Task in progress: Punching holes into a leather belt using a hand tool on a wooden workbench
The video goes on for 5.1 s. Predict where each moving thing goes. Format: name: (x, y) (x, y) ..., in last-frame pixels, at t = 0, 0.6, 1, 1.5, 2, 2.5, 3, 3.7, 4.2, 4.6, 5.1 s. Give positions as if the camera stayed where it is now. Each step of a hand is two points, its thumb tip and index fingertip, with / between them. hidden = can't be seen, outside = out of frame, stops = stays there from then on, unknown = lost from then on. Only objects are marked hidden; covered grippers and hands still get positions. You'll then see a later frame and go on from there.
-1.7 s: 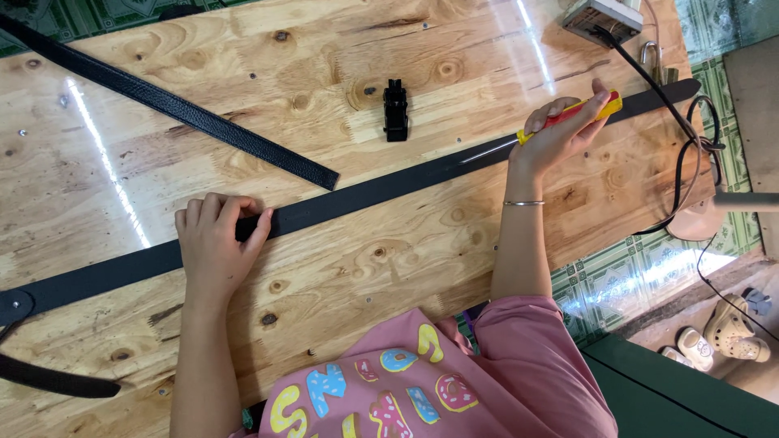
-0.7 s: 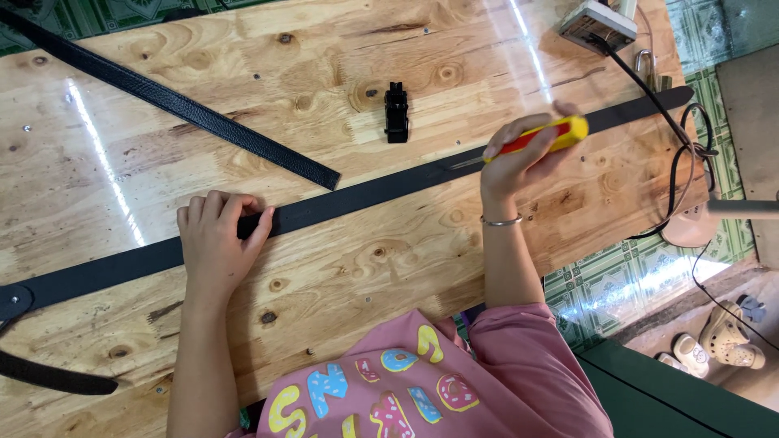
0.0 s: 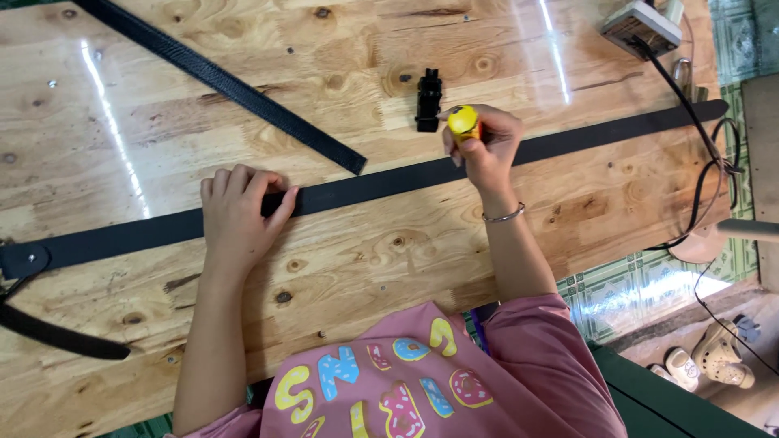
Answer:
yellow and red screwdriver: (464, 127) (470, 134) (495, 125) (550, 124) (541, 128) (564, 129) (524, 106) (319, 225) (319, 211) (322, 218) (322, 204)
left hand: (298, 190)/(277, 188) (294, 191)/(276, 189) (292, 191)/(276, 191) (294, 196)/(276, 194) (296, 193)/(277, 190) (296, 192)/(277, 190) (316, 219)/(278, 194) stops
right hand: (460, 145)/(449, 118) (472, 148)/(450, 122) (527, 122)/(479, 111) (592, 128)/(556, 103) (579, 136)/(535, 108) (610, 138)/(566, 109) (549, 109)/(508, 98) (320, 247)/(308, 212) (320, 232)/(304, 198) (324, 240)/(306, 208) (322, 224)/(315, 170)

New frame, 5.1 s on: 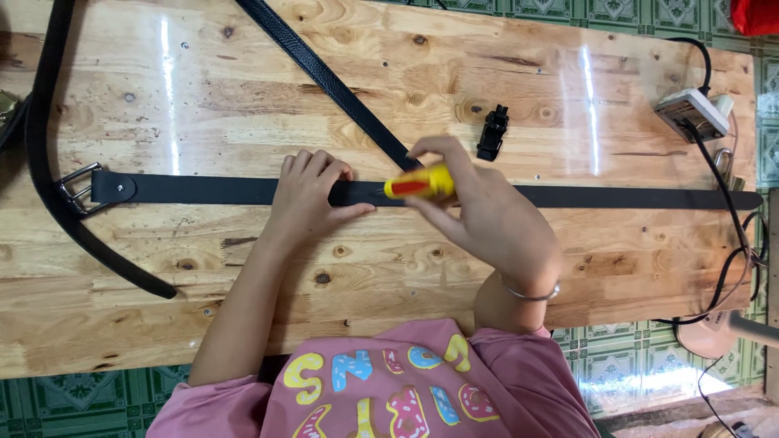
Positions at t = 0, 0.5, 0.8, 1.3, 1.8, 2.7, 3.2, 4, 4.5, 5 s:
yellow and red screwdriver: (414, 185) (397, 177) (397, 172) (390, 166) (380, 160) (399, 179) (422, 190) (454, 190) (425, 174) (408, 169)
right hand: (409, 202)/(416, 155) (394, 191)/(391, 159) (366, 188)/(364, 148) (368, 187)/(375, 141) (371, 164)/(350, 155) (388, 220)/(379, 175) (403, 208)/(388, 193) (439, 209)/(422, 191) (391, 186)/(398, 175) (376, 168)/(394, 178)

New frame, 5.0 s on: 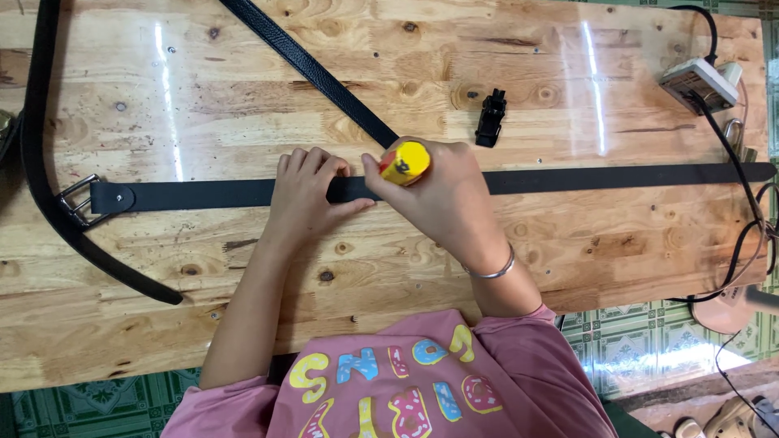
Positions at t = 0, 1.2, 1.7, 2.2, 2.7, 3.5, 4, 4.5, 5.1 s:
yellow and red screwdriver: (402, 163) (336, 186) (338, 187) (344, 180) (343, 178) (344, 179) (339, 183) (347, 175) (359, 159)
left hand: (368, 203)/(344, 176) (341, 202)/(332, 168) (339, 198)/(329, 172) (346, 203)/(330, 171) (350, 201)/(330, 169) (349, 202)/(331, 170) (342, 200)/(332, 171) (350, 201)/(329, 172) (359, 203)/(330, 176)
right hand: (369, 165)/(388, 173) (318, 205)/(342, 178) (318, 193)/(339, 182) (320, 186)/(348, 179) (324, 186)/(346, 173) (322, 189)/(344, 176) (317, 188)/(339, 180) (324, 183)/(338, 176) (340, 179)/(332, 132)

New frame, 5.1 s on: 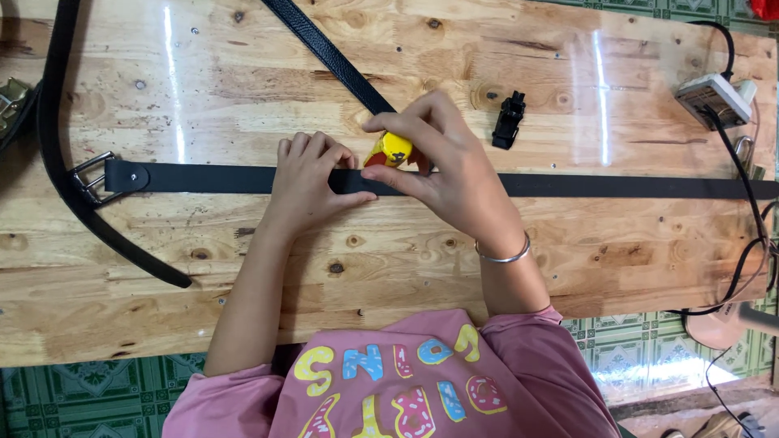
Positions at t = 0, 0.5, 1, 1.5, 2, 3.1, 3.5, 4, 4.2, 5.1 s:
yellow and red screwdriver: (389, 151) (408, 148) (425, 147) (608, 99) (557, 107) (479, 163) (505, 163) (520, 173) stops
small black belt buckle: (509, 119) (509, 119) (509, 119) (509, 119) (485, 132) (452, 147) (468, 152) (471, 169) stops
textured black leather strap: (310, 38) (310, 38) (310, 38) (310, 38) (310, 38) (330, 38) (333, 33) (326, 53) (328, 54) (319, 42)
left hand: (374, 197)/(347, 169) (377, 199)/(348, 170) (374, 198)/(347, 168) (375, 198)/(347, 169) (375, 198)/(347, 170) (423, 153)/(438, 140) (441, 149)/(449, 129) (454, 173)/(468, 153) (455, 175)/(468, 155) (456, 166)/(467, 144)
right hand: (369, 171)/(365, 122) (393, 161)/(391, 108) (404, 172)/(412, 120) (604, 98)/(625, 77) (557, 108)/(567, 85) (461, 169)/(467, 140) (481, 166)/(481, 137) (493, 178)/(488, 151) (493, 180)/(488, 153) (491, 182)/(495, 153)

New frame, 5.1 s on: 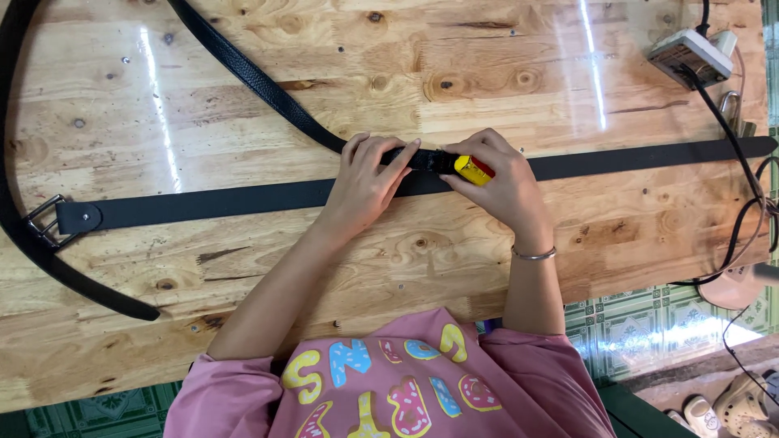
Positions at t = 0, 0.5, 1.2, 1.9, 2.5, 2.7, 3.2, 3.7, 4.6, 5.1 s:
yellow and red screwdriver: (475, 170) (464, 170) (473, 173) (465, 176) (464, 175) (464, 177) (456, 182) (444, 190) (469, 175) (464, 172)
small black belt buckle: (438, 162) (437, 159) (446, 149) (445, 148) (446, 151) (447, 151) (425, 169) (413, 184) (427, 171) (428, 168)
textured black leather strap: (234, 60) (236, 74) (226, 82) (228, 82) (226, 78) (225, 78) (221, 79) (221, 82) (213, 76) (217, 68)
left hand: (409, 166)/(417, 142) (412, 181)/(426, 181) (401, 192)/(421, 185) (402, 189)/(419, 185) (412, 180)/(421, 171) (415, 177)/(416, 168) (409, 176)/(406, 172) (402, 187)/(396, 188) (402, 180)/(407, 160) (413, 176)/(417, 158)
right hand: (447, 179)/(447, 149) (436, 179)/(442, 149) (447, 168)/(452, 153) (446, 164)/(448, 156) (451, 168)/(446, 156) (448, 169)/(444, 157) (434, 182)/(434, 165) (425, 193)/(419, 176) (435, 187)/(438, 156) (437, 182)/(438, 152)

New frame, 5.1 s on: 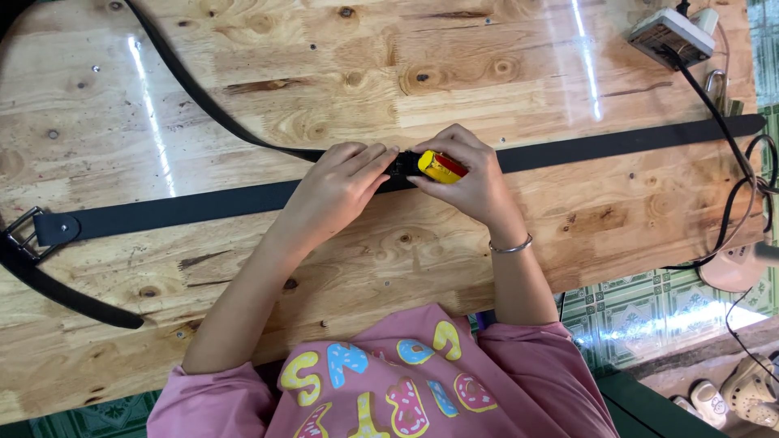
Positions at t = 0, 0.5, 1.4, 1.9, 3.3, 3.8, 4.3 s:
yellow and red screwdriver: (442, 167) (449, 167) (458, 160) (457, 164) (458, 163) (460, 158) (488, 130)
small black belt buckle: (407, 164) (420, 164) (426, 175) (424, 175) (426, 179) (427, 172) (456, 117)
textured black leather strap: (180, 73) (178, 73) (168, 74) (166, 73) (164, 71) (158, 69) (185, 72)
left hand: (390, 173)/(393, 154) (402, 173)/(420, 156) (410, 182)/(408, 160) (408, 178)/(410, 160) (407, 189)/(409, 177) (408, 179)/(417, 170) (392, 159)/(395, 141)
right hand: (416, 178)/(414, 147) (419, 179)/(422, 146) (418, 191)/(423, 150) (425, 192)/(427, 166) (427, 186)/(426, 164) (426, 179)/(429, 158) (459, 132)/(464, 103)

